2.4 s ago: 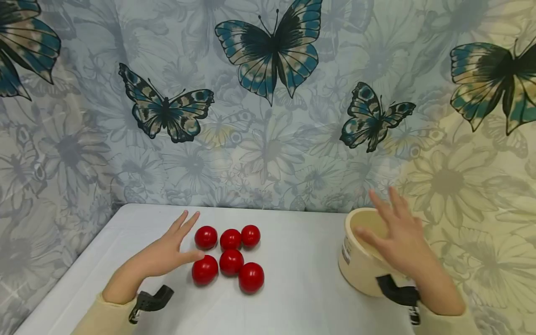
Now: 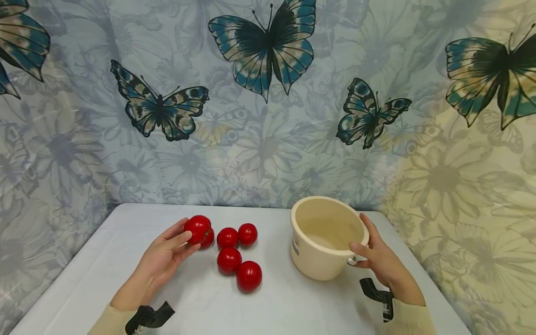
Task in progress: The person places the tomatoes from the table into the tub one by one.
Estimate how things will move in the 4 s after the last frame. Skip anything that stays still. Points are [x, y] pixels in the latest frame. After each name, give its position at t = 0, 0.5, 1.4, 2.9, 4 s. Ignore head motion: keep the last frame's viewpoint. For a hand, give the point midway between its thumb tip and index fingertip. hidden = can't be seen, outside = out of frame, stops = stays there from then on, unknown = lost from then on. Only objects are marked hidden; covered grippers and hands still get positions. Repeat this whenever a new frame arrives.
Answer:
red tomato: [198, 229] [250, 204] [315, 225] hidden hidden
left hand: [195, 225] [251, 198] [303, 192] [196, 220] [194, 238]

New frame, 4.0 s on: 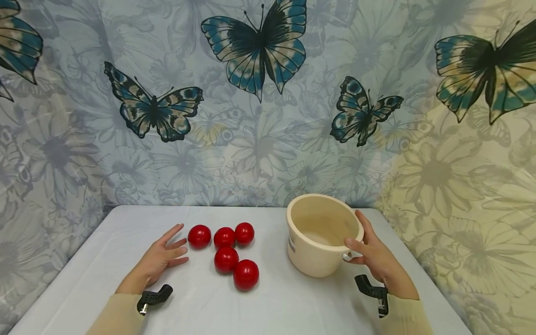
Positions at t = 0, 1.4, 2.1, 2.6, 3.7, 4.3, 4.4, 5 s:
red tomato: [199, 236] [197, 222] [230, 209] [255, 207] [301, 210] [308, 231] [325, 239] [325, 239]
left hand: [191, 238] [197, 217] [231, 202] [258, 201] [310, 205] [309, 205] [308, 205] [293, 208]

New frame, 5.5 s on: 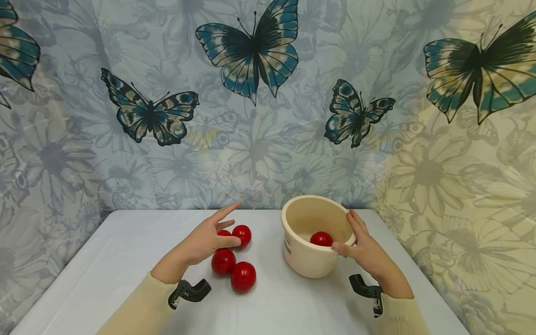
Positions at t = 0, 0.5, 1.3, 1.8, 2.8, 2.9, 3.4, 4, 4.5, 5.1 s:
red tomato: [223, 262] [223, 262] [223, 262] [220, 259] [215, 260] [212, 259] [200, 250] [182, 237] [198, 224] [238, 207]
left hand: [247, 222] [215, 233] [222, 258] [230, 262] [223, 260] [219, 258] [206, 247] [184, 235] [198, 219] [240, 202]

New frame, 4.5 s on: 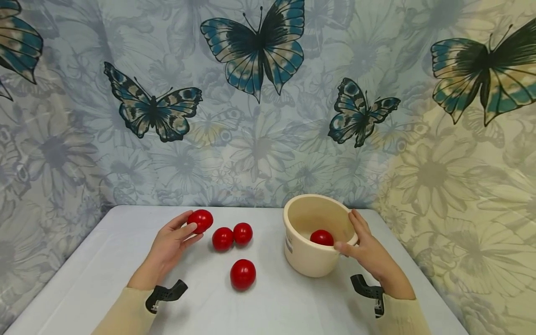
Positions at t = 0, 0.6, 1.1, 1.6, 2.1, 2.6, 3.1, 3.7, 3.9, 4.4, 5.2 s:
red tomato: [200, 221] [241, 206] [270, 202] [285, 204] [299, 219] [295, 236] stops
left hand: [200, 217] [243, 200] [275, 197] [292, 200] [298, 201] [288, 199] [260, 200] [220, 217] [213, 223] [209, 239] [215, 235]

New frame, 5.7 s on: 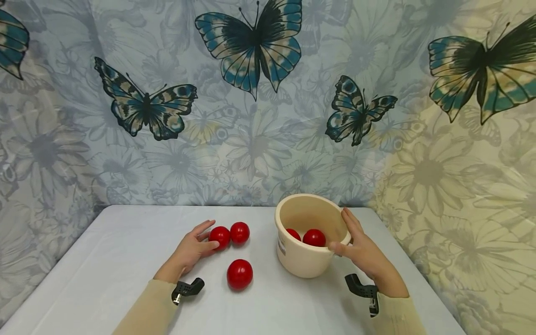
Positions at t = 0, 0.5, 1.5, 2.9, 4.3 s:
red tomato: [219, 238] [218, 240] [202, 228] [273, 195] [306, 225]
left hand: [223, 234] [225, 238] [202, 224] [279, 190] [296, 197]

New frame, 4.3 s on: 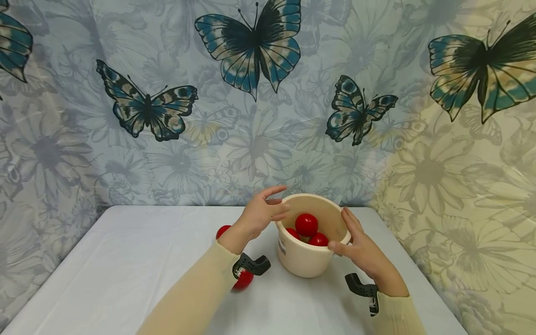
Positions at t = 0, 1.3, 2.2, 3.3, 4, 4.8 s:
red tomato: [223, 232] [223, 232] [223, 232] [223, 232] [219, 232] [245, 209]
left hand: [296, 197] [220, 215] [217, 236] [233, 232] [226, 229] [253, 205]

